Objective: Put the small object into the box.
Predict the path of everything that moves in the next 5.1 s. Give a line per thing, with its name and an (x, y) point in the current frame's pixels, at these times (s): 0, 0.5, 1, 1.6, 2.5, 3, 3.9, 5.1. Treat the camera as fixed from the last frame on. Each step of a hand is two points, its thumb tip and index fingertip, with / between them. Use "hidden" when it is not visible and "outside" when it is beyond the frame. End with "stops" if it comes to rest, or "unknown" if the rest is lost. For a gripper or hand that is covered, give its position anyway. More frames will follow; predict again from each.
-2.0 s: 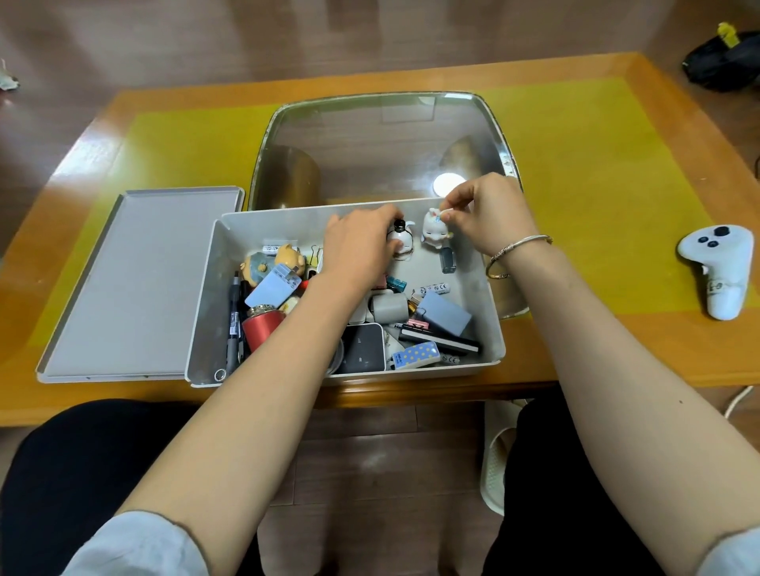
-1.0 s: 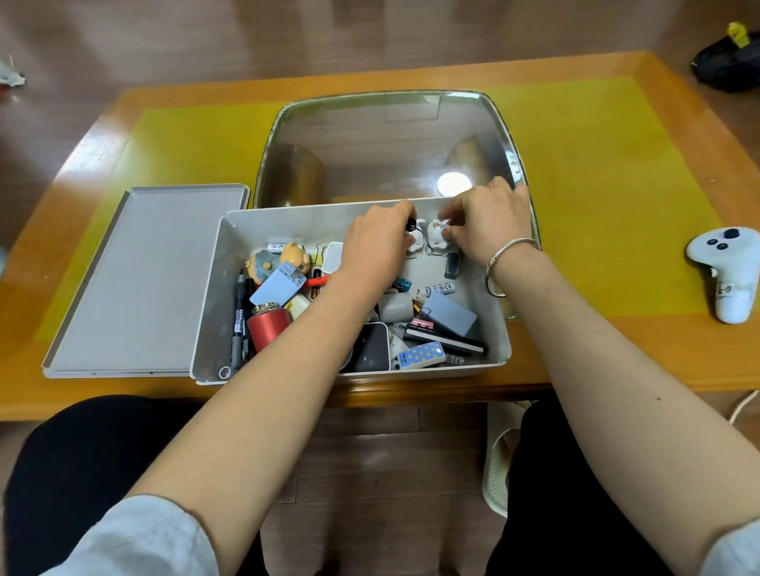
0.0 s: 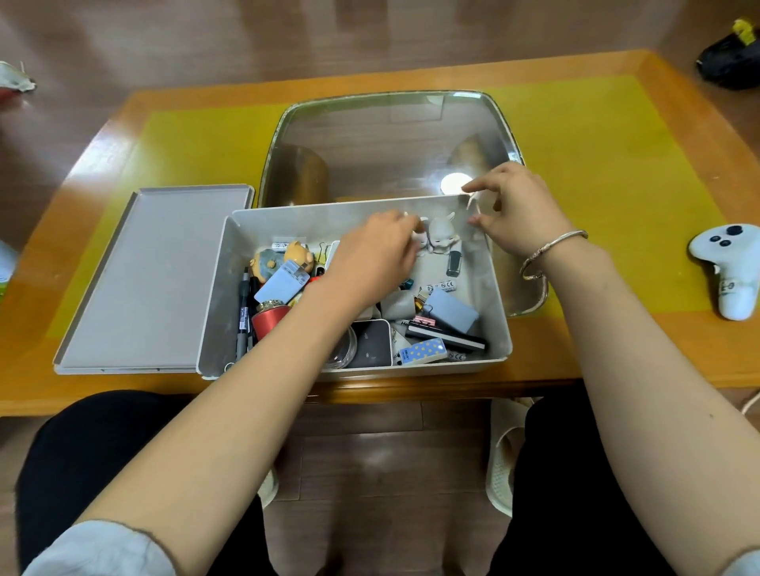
left hand: (415, 236)/(417, 224) (455, 284)/(467, 261) (437, 287)/(440, 278) (415, 233)/(408, 208) (408, 227)/(415, 214) (421, 227)/(419, 214) (422, 227)/(414, 216) (405, 229)/(415, 214)
right hand: (467, 214)/(461, 186) (465, 232)/(465, 194) (454, 207)/(455, 184) (449, 210)/(445, 206) (444, 218)/(444, 210) (446, 209)/(449, 208) (446, 214)/(442, 209) (453, 221)/(445, 207)

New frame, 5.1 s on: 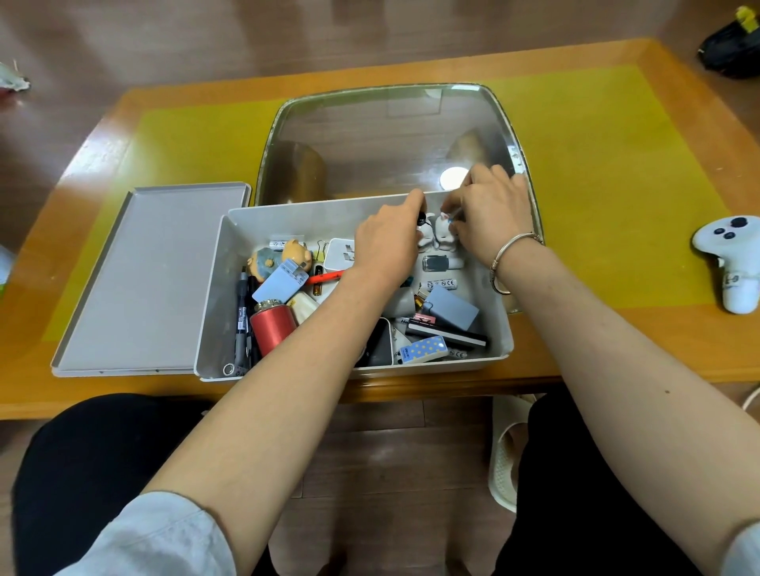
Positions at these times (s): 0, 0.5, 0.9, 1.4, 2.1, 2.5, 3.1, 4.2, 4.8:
yellow figurine in blue outfit: (279, 258) (279, 258) (279, 258) (279, 258) (279, 258) (279, 258) hidden (274, 264) (320, 238)
left hand: (404, 225)/(414, 210) (393, 226)/(398, 221) (456, 282)/(442, 283) (469, 286)/(454, 270) (443, 272)/(426, 262) (451, 273)/(431, 256) (326, 258)/(327, 233) (231, 262)/(227, 212) (264, 219)/(267, 192)
right hand: (452, 217)/(444, 203) (442, 215)/(443, 203) (444, 206)/(440, 205) (440, 205)/(440, 204) (443, 207)/(442, 203) (446, 205)/(444, 202) (392, 241)/(386, 235) (285, 275)/(287, 245) (323, 239)/(342, 228)

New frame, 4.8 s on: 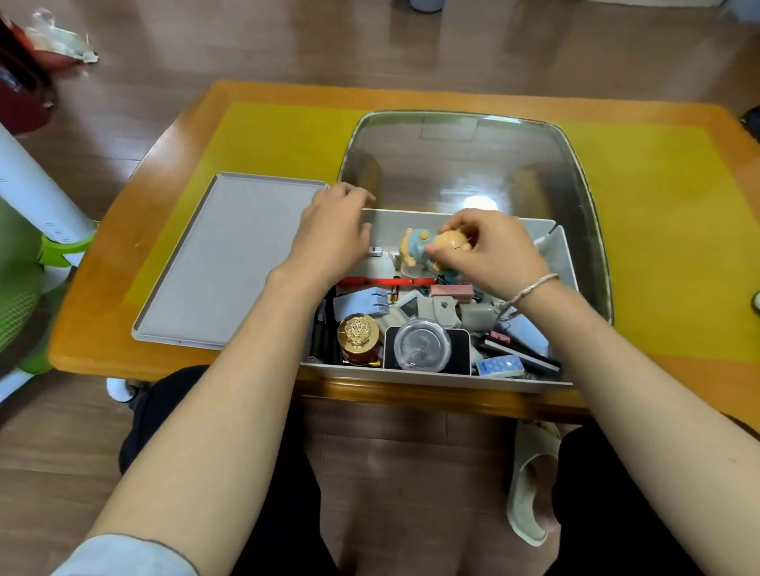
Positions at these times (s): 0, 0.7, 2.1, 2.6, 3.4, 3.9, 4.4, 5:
yellow figurine in blue outfit: (430, 247) (503, 235) (506, 230) (510, 227) (520, 219) (516, 219) (517, 222) (501, 236)
red pen: (387, 281) (418, 283) (346, 295) stops
gray pouch with snap flap: (455, 314) (455, 314) (465, 318) (473, 313) (505, 362) stops
pink eraser box: (451, 291) (451, 291) (467, 292) (478, 291) (511, 321) (515, 320) (509, 320) (500, 319)
left hand: (365, 221)/(369, 196) (418, 284)/(434, 250) (463, 327)/(454, 294) (457, 328)/(463, 287) (504, 308)/(476, 268) (534, 348)/(495, 309) (549, 319)/(500, 300) (471, 241)/(457, 201)
right hand: (425, 248)/(441, 240) (501, 233)/(512, 229) (507, 228)/(514, 224) (508, 225)/(516, 221) (522, 213)/(530, 209) (519, 214)/(527, 210) (520, 215)/(527, 212) (501, 248)/(506, 223)

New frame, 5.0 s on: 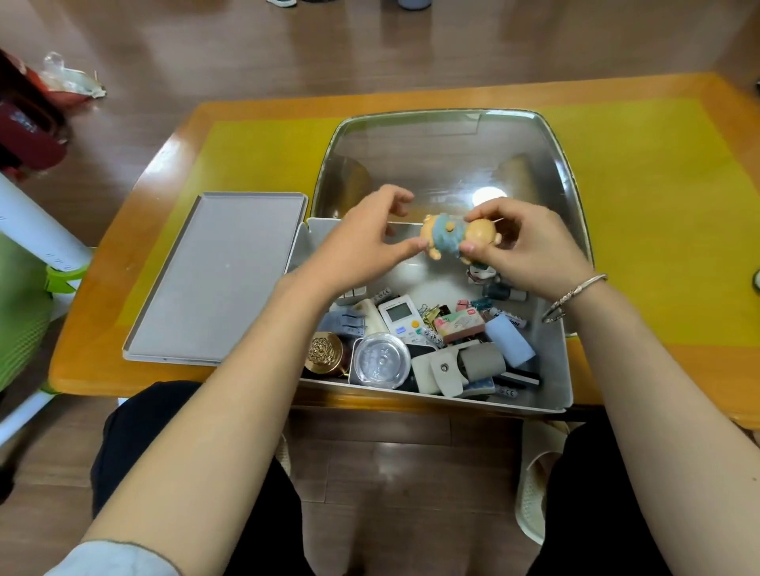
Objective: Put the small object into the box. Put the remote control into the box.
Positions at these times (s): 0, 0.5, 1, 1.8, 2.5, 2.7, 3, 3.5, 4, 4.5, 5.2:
yellow figurine in blue outfit: (457, 235) (435, 261) (453, 275) (453, 276) (429, 271) stops
black Wi-Fi device with white rim: (410, 367) (410, 367) (410, 367) (410, 367) (410, 367) hidden hidden hidden hidden hidden (482, 264)
light blue rectangular case: (509, 340) (509, 340) (509, 340) (509, 340) (509, 340) (509, 340) (509, 340) (479, 322) (345, 316) (372, 307) (372, 307)
left hand: (429, 243)/(415, 203) (431, 276)/(432, 245) (431, 272)/(438, 258) (431, 274)/(440, 261) (309, 242)/(301, 197) (301, 265)/(289, 220) (304, 265)/(287, 216) (310, 263)/(290, 222) (307, 261)/(287, 218) (313, 261)/(289, 219) (303, 245)/(279, 212)
right hand: (460, 246)/(464, 221) (449, 255)/(457, 208) (504, 221)/(495, 209) (503, 229)/(501, 219) (545, 271)/(552, 287) (533, 257)/(544, 258) (499, 296)/(494, 280) (489, 318)/(471, 298) (368, 301)/(364, 267) (394, 336)/(410, 340) (495, 259)/(504, 263)

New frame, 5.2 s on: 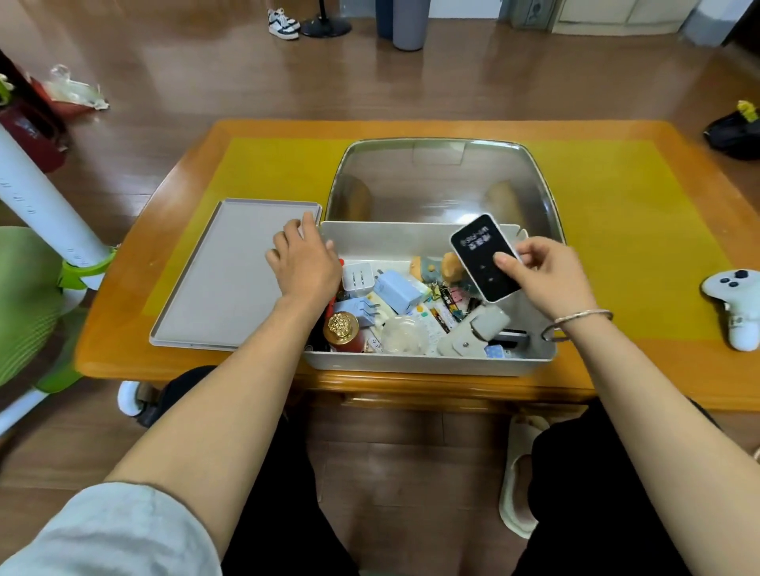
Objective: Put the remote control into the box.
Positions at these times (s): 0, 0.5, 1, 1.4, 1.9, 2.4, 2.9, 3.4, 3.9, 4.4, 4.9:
yellow figurine in blue outfit: (435, 268) (435, 268) (435, 268) (435, 268) (435, 268) (435, 262) (453, 260) (459, 260) (455, 266) stops
black Wi-Fi device with white rim: (486, 258) (525, 262) (524, 261) (525, 259) (524, 260) (523, 260) (524, 260) (529, 259) (551, 254) stops
gray pouch with snap flap: (474, 333) (492, 322) (368, 277) (352, 265) stops
flat black case with white edge: (511, 337) (511, 337) (511, 337) (513, 337) (471, 338) (446, 345) stops
left hand: (326, 244)/(306, 215) (491, 338)/(499, 307) (366, 262)/(349, 243) (509, 352)/(508, 310) (462, 337)/(453, 328) (448, 290)/(445, 270) (428, 268)/(434, 252) (428, 269)/(436, 257) (497, 313)/(497, 286) (501, 314)/(498, 284) (484, 297)/(497, 277)
right hand: (494, 257)/(502, 260) (535, 260)/(538, 264) (536, 261)/(538, 263) (539, 260)/(542, 262) (536, 262)/(539, 262) (536, 261)/(538, 262) (536, 261)/(539, 262) (542, 261)/(543, 263) (564, 260)/(562, 264) stops

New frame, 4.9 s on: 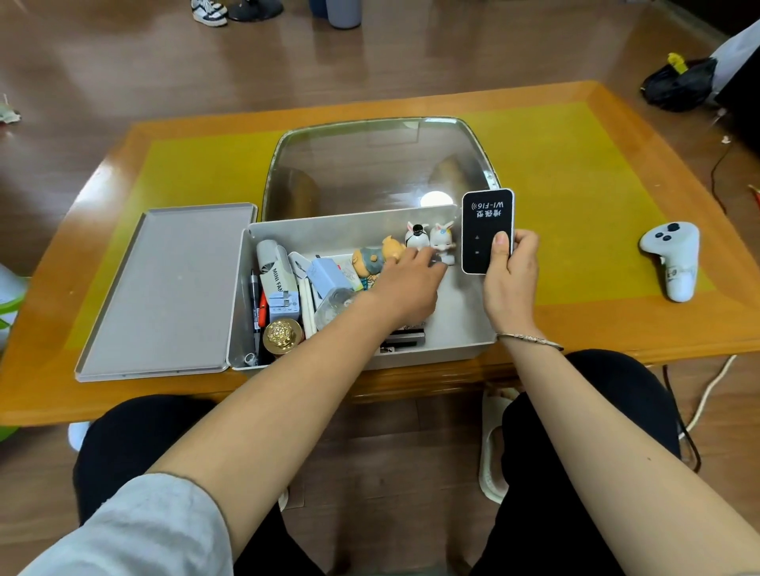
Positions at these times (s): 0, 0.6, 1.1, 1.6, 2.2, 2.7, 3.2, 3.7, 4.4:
black Wi-Fi device with white rim: (488, 232) (487, 231) (485, 232) (485, 231) (481, 231) (471, 240) (447, 253) (436, 270) (434, 274)
teal binder clip: (406, 291) (406, 291) (406, 291) (406, 291) (406, 291) (409, 295) (325, 237) (306, 257) hidden
left hand: (428, 282)/(441, 260) (421, 257)/(450, 228) (424, 258)/(451, 227) (399, 268)/(422, 231) (395, 269)/(418, 232) (406, 298)/(411, 287) (314, 231)/(323, 229) (368, 268)/(373, 251) (384, 309)/(391, 285)
right hand: (501, 235)/(501, 240) (501, 234)/(500, 239) (500, 235)/(499, 239) (500, 234)/(499, 239) (496, 233)/(496, 237) (486, 232)/(484, 237) (453, 241)/(452, 240) (439, 255)/(438, 246) (442, 262)/(437, 254)

